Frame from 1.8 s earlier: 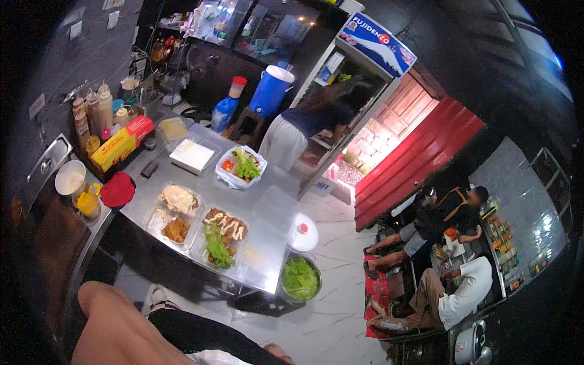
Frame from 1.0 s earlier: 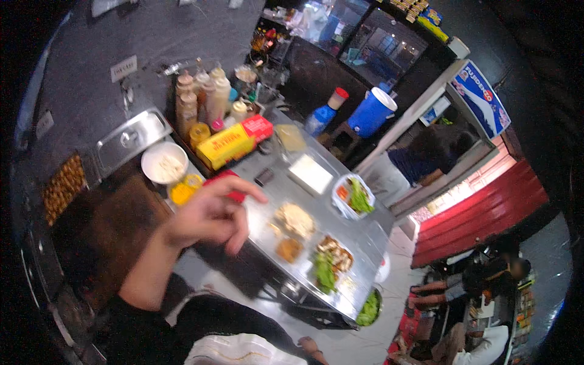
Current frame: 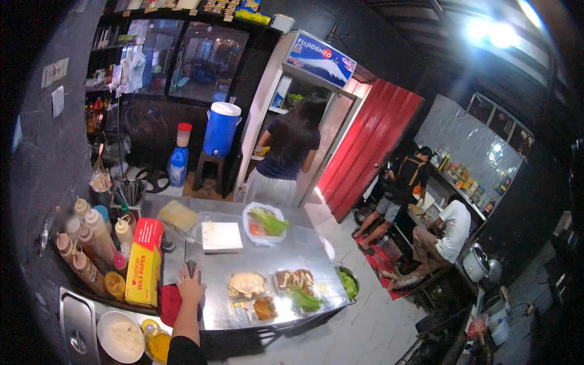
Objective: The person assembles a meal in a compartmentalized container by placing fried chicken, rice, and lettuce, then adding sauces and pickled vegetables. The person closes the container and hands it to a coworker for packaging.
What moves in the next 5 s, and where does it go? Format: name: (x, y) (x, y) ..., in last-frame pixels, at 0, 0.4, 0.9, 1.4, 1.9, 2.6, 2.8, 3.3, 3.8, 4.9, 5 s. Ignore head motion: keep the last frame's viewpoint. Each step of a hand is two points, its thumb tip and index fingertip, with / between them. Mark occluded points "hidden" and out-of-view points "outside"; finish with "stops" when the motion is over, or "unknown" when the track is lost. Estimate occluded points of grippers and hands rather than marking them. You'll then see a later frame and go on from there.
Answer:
small dark vape device: (191, 269) (186, 287) (189, 281) (200, 304) (214, 331) (431, 294) (425, 295) (404, 322) outside (264, 288) (265, 276)
left hand: (205, 288)/(196, 268) (200, 303)/(193, 293) (194, 288)/(185, 282) (180, 313)/(175, 308) (217, 338)/(209, 331) (427, 311)/(440, 304) (423, 315)/(436, 309) (415, 336)/(424, 337) outside (269, 299)/(286, 296) (267, 287)/(286, 281)
right hand: outside outside outside outside outside (319, 346)/(319, 346) (317, 341)/(316, 339) (311, 353)/(310, 350) (296, 361)/(296, 354) (266, 252)/(264, 244) (268, 250)/(265, 243)

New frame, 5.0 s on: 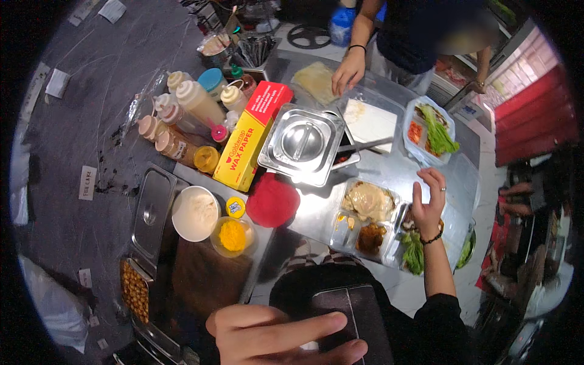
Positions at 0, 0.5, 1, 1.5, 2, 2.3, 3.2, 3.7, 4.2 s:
small dark vape device: (350, 325) (302, 223) (276, 208) stops
square steel pan lid: (301, 143) (301, 143) (307, 142) (193, 160) (198, 175) (198, 173) (203, 171) (210, 165) (210, 165)
metal tongs: (365, 145) (365, 145) (363, 146) (344, 157) (351, 147) (340, 150) (362, 159) (369, 163) (370, 168)
left hand: (337, 341)/outside (302, 229)/(300, 216) (303, 155)/(289, 154) (211, 162)/(219, 163) (191, 171)/(204, 166) (188, 163)/(201, 157) (189, 157)/(202, 150) (196, 150)/(210, 143) (196, 150)/(211, 142)
right hand: (418, 184)/(420, 174) (407, 186)/(409, 176) (385, 167)/(380, 150) (382, 169)/(381, 163) (374, 156)/(378, 157) (356, 151)/(361, 156) (392, 176)/(392, 173) (401, 193)/(403, 184) (396, 204)/(398, 194)

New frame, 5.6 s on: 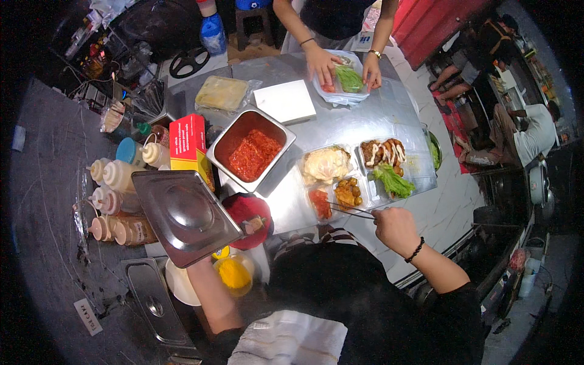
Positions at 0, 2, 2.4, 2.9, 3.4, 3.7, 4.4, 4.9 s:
square steel pan lid: (187, 215) (187, 264) (185, 257) (184, 231) (187, 224) (197, 219) hidden hidden
metal tongs: (352, 211) (272, 136) (247, 157) (267, 151) (298, 132) (364, 139) (399, 208) (403, 206)
left hand: (161, 207)/(169, 192) (168, 270)/(170, 255) (165, 260)/(167, 244) (162, 227)/(166, 212) (166, 221)/(169, 203) (175, 214)/(177, 196) unknown
right hand: (381, 223)/(379, 218) (294, 126)/(302, 122) (263, 149)/(268, 149) (302, 149)/(302, 148) (333, 137)/(333, 133) (407, 157)/(408, 151) (410, 226)/(414, 226) (418, 223)/(422, 226)

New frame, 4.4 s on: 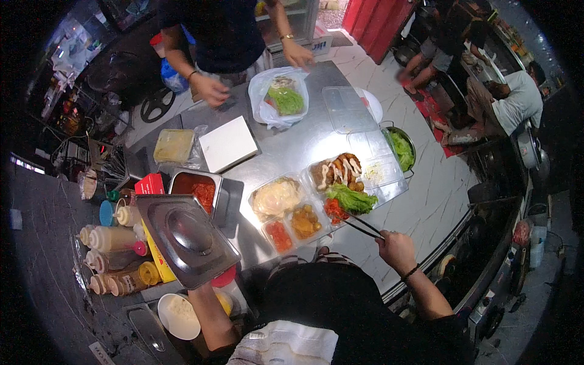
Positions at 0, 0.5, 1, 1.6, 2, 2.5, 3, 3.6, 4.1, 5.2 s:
square steel pan lid: hidden hidden hidden hidden hidden hidden hidden hidden (170, 246) (184, 199)
metal tongs: (363, 225) (365, 224) (368, 223) (364, 212) (366, 219) (353, 208) (264, 212) (204, 204) (307, 236) (219, 180)
right hand: (379, 242)/(384, 240) (383, 240)/(389, 241) (393, 230)/(396, 230) (389, 221)/(392, 223) (388, 219)/(390, 219) (370, 207)/(372, 205) (321, 215)/(322, 205) (226, 199)/(232, 197) (338, 245)/(342, 238) (236, 185)/(228, 166)

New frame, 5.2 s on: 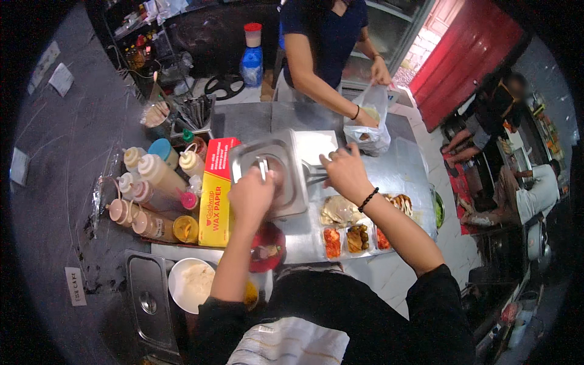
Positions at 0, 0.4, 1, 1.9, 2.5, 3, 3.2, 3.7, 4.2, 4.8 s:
clear plastic container lid: (408, 158) (408, 158) (408, 158) (409, 150) (364, 219) (346, 226) stops
left hand: (270, 172)/(258, 181) (269, 183)/(264, 187) (277, 202)/(264, 193) (363, 224)/(354, 222) (340, 195)/(335, 190) (342, 211)/(334, 195) (341, 212)/(333, 195) unknown
right hand: (327, 182)/(327, 163) (401, 206)/(407, 187) (435, 210)/(440, 205) (428, 152)/(425, 151) (384, 204)/(379, 199) (369, 217)/(366, 214) (369, 220)/(368, 216) (367, 220)/(362, 209) (355, 211)/(356, 193) (354, 213)/(357, 193)

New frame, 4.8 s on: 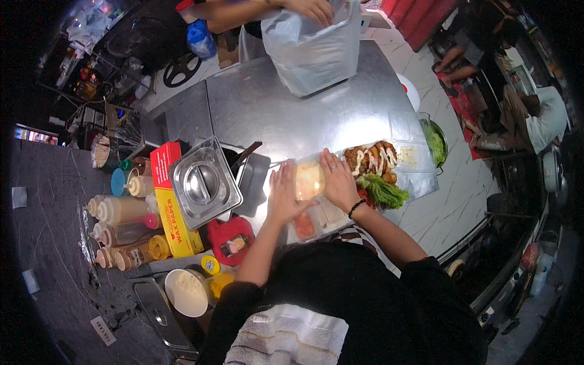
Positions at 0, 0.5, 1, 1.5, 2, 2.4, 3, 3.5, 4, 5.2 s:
clear plastic container lid: (313, 198) (312, 196) (309, 197) (307, 190) (307, 191) (307, 189) (306, 187) (298, 155) (294, 152) (300, 145)
clear plastic container lid: (411, 144) (411, 144) (411, 144) (411, 144) (411, 144) (411, 144) (411, 144) (413, 141) (406, 139) (376, 181)
compartment container with egg-topped rice and sides: (313, 200) (313, 200) (313, 200) (313, 200) (313, 200) (308, 194) (306, 190) (299, 156) (297, 153) (301, 147)
left hand: (318, 203)/(291, 163) (314, 216)/(288, 181) (323, 238)/(294, 201) (320, 229)/(295, 192) (319, 229)/(291, 192) (318, 228)/(282, 195) (315, 226)/(280, 193) (300, 197)/(279, 172) (305, 191)/(282, 174) (384, 172)/(359, 147)
right hand: (327, 176)/(325, 152) (331, 174)/(329, 152) (321, 211)/(334, 180) (318, 223)/(327, 179) (320, 228)/(325, 180) (319, 225)/(328, 179) (326, 220)/(338, 183) (420, 153)/(423, 146) (425, 129)/(427, 127) (395, 176)/(398, 176)

